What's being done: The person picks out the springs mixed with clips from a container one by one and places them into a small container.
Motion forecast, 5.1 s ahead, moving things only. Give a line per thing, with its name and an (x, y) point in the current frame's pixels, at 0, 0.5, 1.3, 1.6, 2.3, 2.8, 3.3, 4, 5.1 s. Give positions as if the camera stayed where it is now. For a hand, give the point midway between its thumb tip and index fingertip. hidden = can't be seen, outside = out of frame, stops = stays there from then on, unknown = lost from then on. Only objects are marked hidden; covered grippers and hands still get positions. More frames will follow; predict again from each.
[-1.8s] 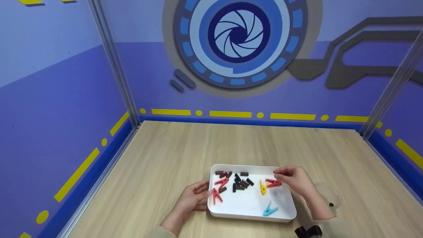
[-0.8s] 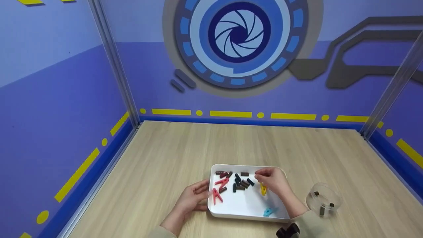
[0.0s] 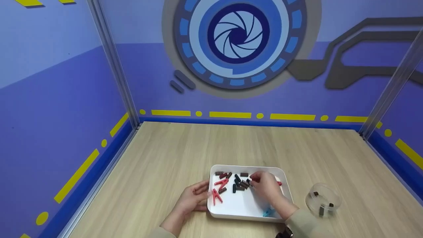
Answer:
black cylindrical spring: (249, 182) (250, 180) (251, 180) (251, 179) (251, 179) (259, 179) (270, 178) (291, 177) (319, 189)
right hand: (253, 182) (253, 185) (253, 182) (254, 182) (254, 182) (262, 182) (273, 181) (293, 180) (322, 191)

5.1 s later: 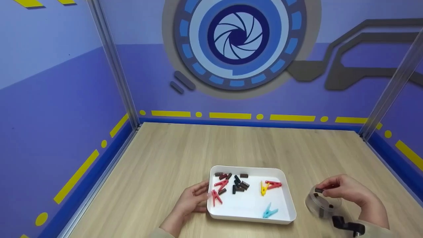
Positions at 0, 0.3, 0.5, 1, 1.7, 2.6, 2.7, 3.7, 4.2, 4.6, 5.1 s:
black cylindrical spring: (319, 190) (322, 198) hidden hidden hidden hidden hidden hidden hidden hidden hidden
right hand: (322, 192) (321, 193) (322, 193) (322, 194) (318, 190) (299, 180) (296, 179) (271, 178) (259, 179) (251, 180) (248, 182)

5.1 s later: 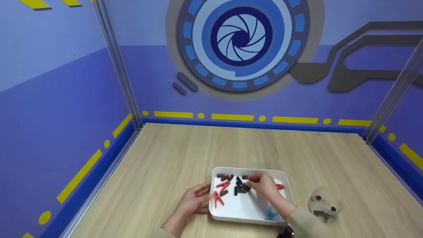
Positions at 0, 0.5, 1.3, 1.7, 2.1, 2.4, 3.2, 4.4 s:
brown cylindrical spring: (247, 186) (248, 186) (249, 184) (250, 181) (253, 178) (255, 179) (261, 178) (279, 175)
right hand: (250, 184) (251, 187) (251, 187) (253, 184) (255, 183) (256, 182) (264, 182) (283, 179)

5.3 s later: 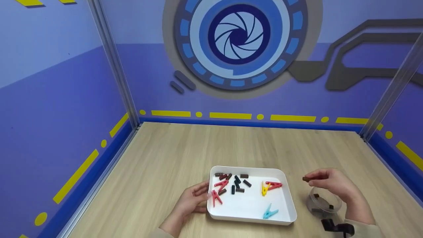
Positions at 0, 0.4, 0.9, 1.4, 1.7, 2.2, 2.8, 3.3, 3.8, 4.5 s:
brown cylindrical spring: (306, 179) (318, 185) (320, 191) hidden hidden hidden hidden hidden hidden hidden
right hand: (308, 182) (320, 188) (323, 191) (323, 191) (323, 191) (322, 189) (312, 184) (298, 183) (283, 183) (265, 185)

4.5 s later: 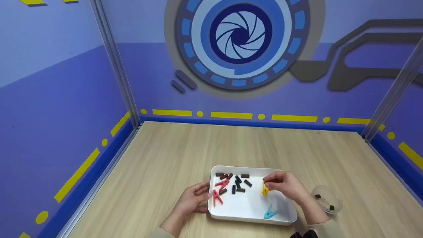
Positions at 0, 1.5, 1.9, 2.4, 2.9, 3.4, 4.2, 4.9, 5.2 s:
brown cylindrical spring: (241, 190) (241, 190) (240, 190) (241, 191) (242, 190) (243, 189) (251, 186) (259, 183) (264, 181)
right hand: (266, 185) (244, 192) (245, 194) (244, 195) (244, 194) (245, 193) (254, 189) (262, 186) (268, 185)

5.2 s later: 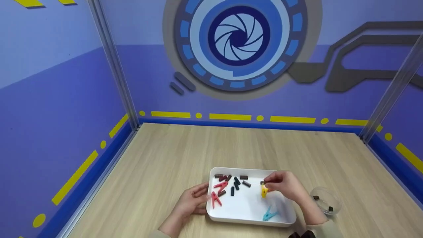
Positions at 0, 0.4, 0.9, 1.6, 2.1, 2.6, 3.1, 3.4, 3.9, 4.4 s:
brown cylindrical spring: (263, 182) (273, 180) (290, 179) (307, 183) (317, 189) (319, 195) (320, 201) hidden hidden hidden
right hand: (267, 186) (277, 184) (293, 182) (309, 186) (320, 192) (323, 195) (323, 195) (323, 195) (322, 194) (318, 191)

